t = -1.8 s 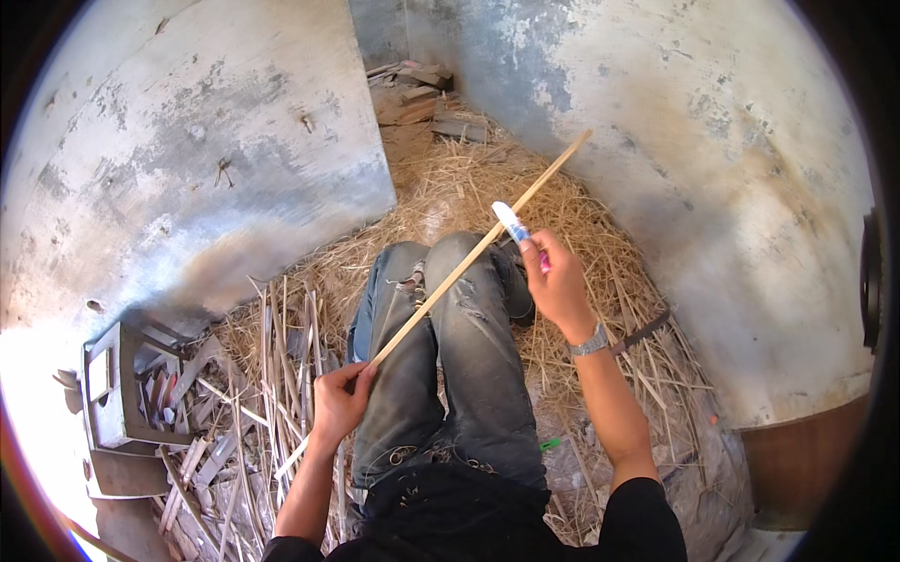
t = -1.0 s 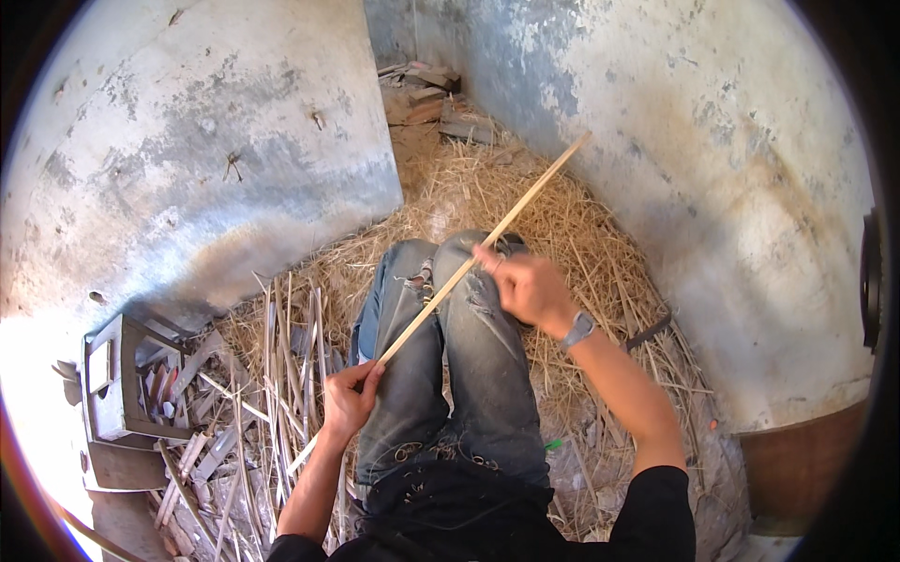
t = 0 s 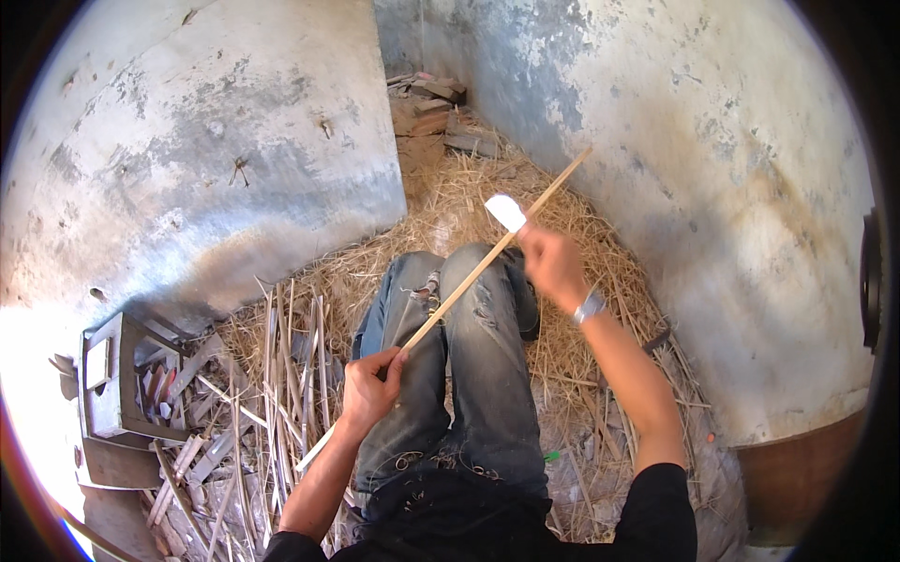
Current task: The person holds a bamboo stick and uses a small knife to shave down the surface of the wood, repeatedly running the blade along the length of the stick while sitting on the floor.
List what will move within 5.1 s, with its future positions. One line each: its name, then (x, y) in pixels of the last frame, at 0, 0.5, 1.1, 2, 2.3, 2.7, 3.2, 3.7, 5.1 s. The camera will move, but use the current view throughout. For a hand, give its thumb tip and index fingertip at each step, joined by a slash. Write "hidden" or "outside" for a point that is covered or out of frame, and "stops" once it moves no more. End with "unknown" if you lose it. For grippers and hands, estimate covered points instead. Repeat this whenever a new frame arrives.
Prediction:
long thin bamboo stick: (447, 305) (449, 294) (462, 290) (473, 263) (481, 261) (478, 269) (482, 267) (483, 261) (468, 286)
small knife with pink handle: (516, 223) (449, 305) (470, 282) (471, 294) (499, 260) (464, 302) (518, 227) (615, 286) (530, 211)
left hand: (402, 356)/(397, 351) (411, 337)/(407, 334) (411, 356)/(407, 337) (426, 341)/(438, 340) (428, 342)/(440, 341) (433, 343)/(438, 337) (433, 341)/(445, 341) (429, 349)/(435, 343) (389, 372)/(386, 360)
right hand: (523, 238)/(513, 234) (487, 303)/(458, 286) (483, 286)/(464, 272) (491, 298)/(470, 287) (509, 278)/(487, 260) (489, 296)/(464, 282) (523, 256)/(513, 257) (607, 303)/(613, 259) (542, 232)/(534, 215)

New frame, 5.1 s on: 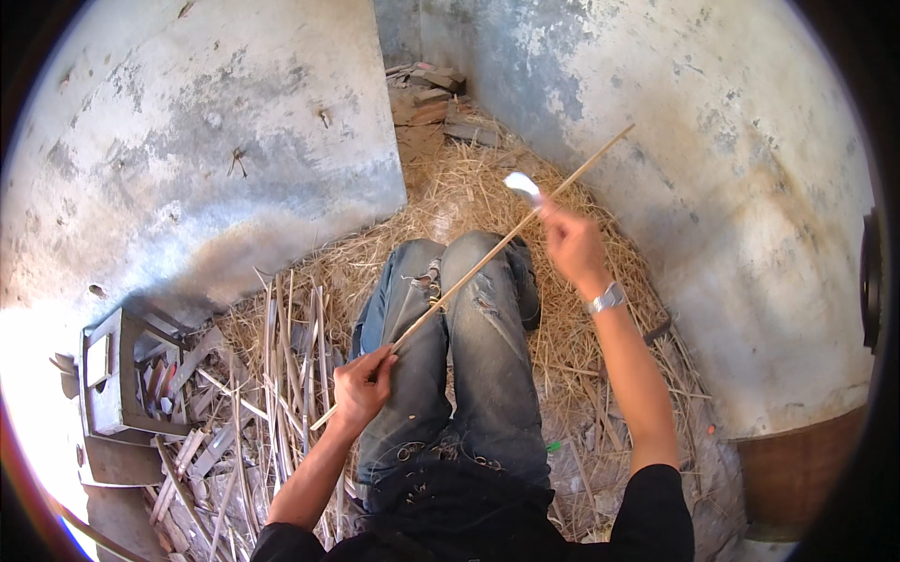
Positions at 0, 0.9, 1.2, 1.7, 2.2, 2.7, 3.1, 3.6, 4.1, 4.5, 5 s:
long thin bamboo stick: (471, 273) (487, 249) (491, 243) (496, 236) (493, 229) (495, 223) (516, 187) (512, 222) (438, 296) (408, 311) (437, 291)
small knife with pink handle: (534, 198) (497, 233) (489, 266) (530, 216) (501, 245) (461, 276) (521, 225) (583, 184) (583, 206) (557, 206) (489, 256)
left hand: (391, 360)/(389, 348) (446, 308)/(443, 300) (448, 305)/(446, 299) (452, 308)/(453, 311) (447, 306)/(455, 315) (448, 304)/(459, 311) (456, 319)/(463, 315) (395, 370)/(395, 361) (316, 403)/(313, 399) (293, 400)/(290, 396) (342, 373)/(337, 370)
right hand: (546, 219)/(538, 202) (518, 252)/(507, 247) (504, 274)/(495, 266) (520, 250)/(510, 230) (509, 254)/(513, 265) (483, 290)/(465, 262) (492, 239)/(500, 236) (552, 181)/(547, 184) (565, 197)/(558, 207) (558, 208)/(559, 227) (495, 262)/(504, 279)

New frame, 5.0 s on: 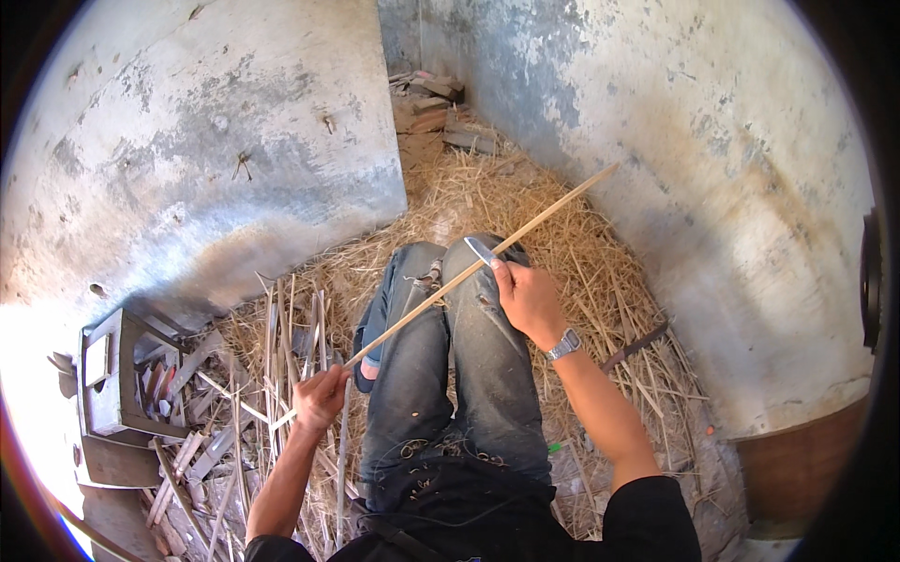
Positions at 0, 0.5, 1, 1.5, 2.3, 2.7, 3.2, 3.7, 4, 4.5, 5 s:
long thin bamboo stick: (439, 294) (503, 238) (255, 226) (307, 235) (443, 314) (455, 316) (454, 337) (448, 349) (455, 345) (456, 363) (451, 341)
small knife with pink handle: (489, 259) (499, 283) (499, 297) (528, 284) (542, 254) (479, 280) (530, 248) (466, 306) (472, 293) (482, 294) (515, 256)
left hand: (346, 373)/(341, 370) (447, 300)/(445, 306) (374, 265)/(383, 258) (415, 339)/(406, 315) (440, 321)/(446, 335) (458, 307)/(466, 323) (451, 338)/(462, 354) (443, 356)/(454, 371) (451, 349)/(462, 365) (445, 381)/(456, 396) (447, 344)/(461, 359)
right hand: (496, 263)/(504, 281) (508, 283)/(511, 310) (460, 310)/(479, 289) (512, 301)/(525, 285) (536, 247)/(527, 274) (482, 275)/(509, 286) (529, 245)/(539, 263) (471, 301)/(502, 307) (474, 298)/(506, 303) (488, 288)/(517, 301) (518, 260)/(513, 252)

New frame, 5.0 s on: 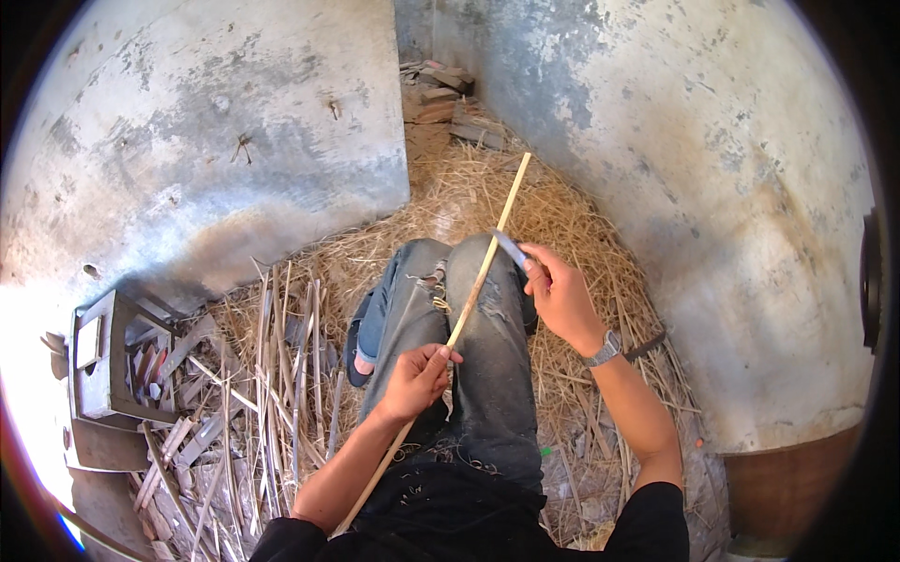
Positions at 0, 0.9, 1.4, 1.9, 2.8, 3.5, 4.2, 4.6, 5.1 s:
long thin bamboo stick: (450, 344) (419, 354) (417, 352) (429, 345) (454, 323) (457, 318) (440, 331) (406, 354) (430, 335)
small knife with pink handle: (522, 260) (525, 200) (525, 218) (516, 239) (497, 284) (495, 268) (595, 236) (527, 224) (515, 252)
left hand: (446, 347)/(458, 363) (384, 394)/(392, 399) (386, 389)/(393, 398) (412, 367)/(420, 381) (449, 326)/(458, 345) (453, 329)/(459, 340) (410, 364)/(415, 375) (394, 369)/(395, 379) (414, 352)/(414, 363)
right hand: (525, 265)/(520, 256) (529, 208)/(527, 187) (530, 227)/(530, 209) (522, 249)/(522, 230) (504, 293)/(499, 272) (475, 289)/(495, 291) (588, 249)/(597, 221) (531, 236)/(528, 209) (521, 263)/(508, 246)

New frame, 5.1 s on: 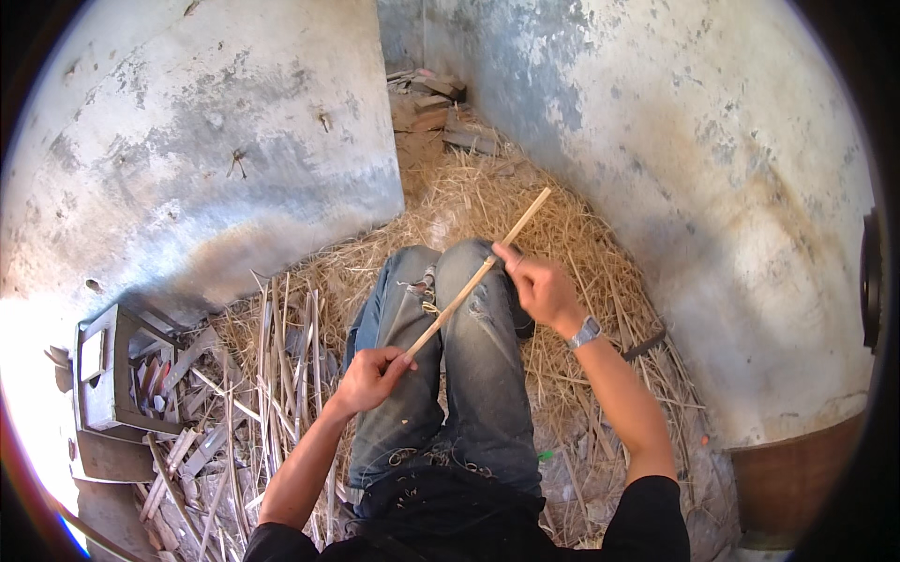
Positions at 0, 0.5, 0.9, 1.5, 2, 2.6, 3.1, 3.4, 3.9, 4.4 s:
long thin bamboo stick: (423, 340) (441, 320) (446, 311) (442, 322) (440, 319) (439, 321) (445, 318) (445, 319) (447, 320) (448, 330)
small knife with pink handle: (505, 256) (485, 252) (484, 268) (555, 201) (488, 263) (467, 282) (512, 239) (489, 257) (455, 313) (477, 294)
left hand: (408, 357)/(409, 369) (431, 333)/(434, 347) (436, 326)/(440, 343) (420, 326)/(430, 350) (418, 331)/(423, 351) (423, 324)/(430, 346) (427, 323)/(435, 347) (429, 323)/(436, 346) (430, 327)/(437, 350) (446, 330)/(455, 350)
right hand: (511, 267)/(497, 250) (497, 267)/(486, 247) (495, 278)/(484, 264) (542, 221)/(536, 211) (503, 266)/(496, 266) (480, 291)/(465, 280) (520, 258)/(508, 233) (499, 276)/(484, 255) (481, 317)/(463, 300) (464, 313)/(486, 315)

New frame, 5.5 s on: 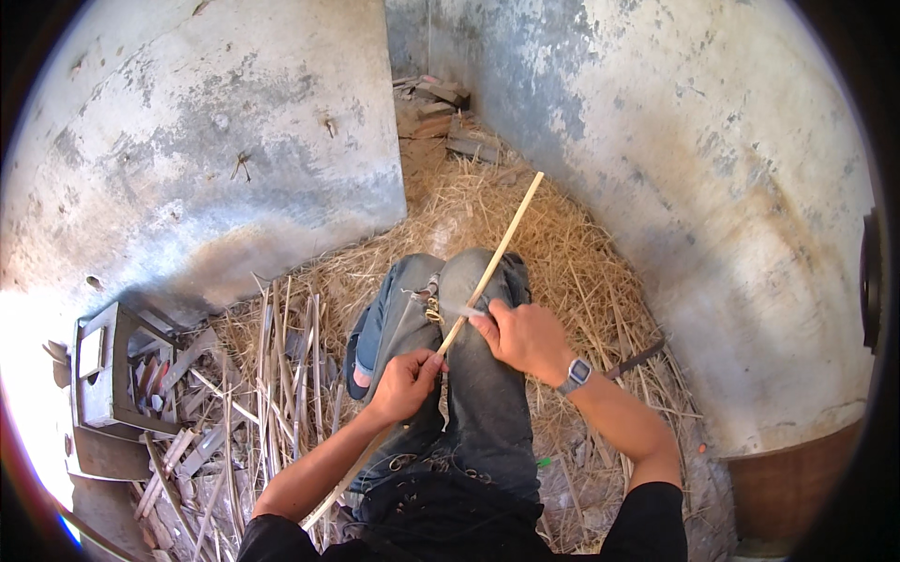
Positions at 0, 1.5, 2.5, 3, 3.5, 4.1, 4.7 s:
long thin bamboo stick: (442, 351) (430, 357) (448, 339) (455, 333) (438, 326) (447, 324) (406, 360)
small knife with pink handle: (477, 315) (514, 230) (543, 269) (501, 297) (546, 276) (473, 301) (573, 220)
left hand: (438, 356)/(443, 371) (406, 379)/(418, 399) (427, 364)/(440, 382) (436, 361)/(436, 359) (414, 362)/(410, 355) (436, 348)/(440, 328) (378, 400)/(388, 391)
right hand: (476, 321)/(502, 323) (525, 242)/(520, 226) (533, 279)/(528, 267) (480, 316)/(486, 313) (549, 288)/(535, 300) (478, 309)/(503, 316) (574, 222)/(575, 249)

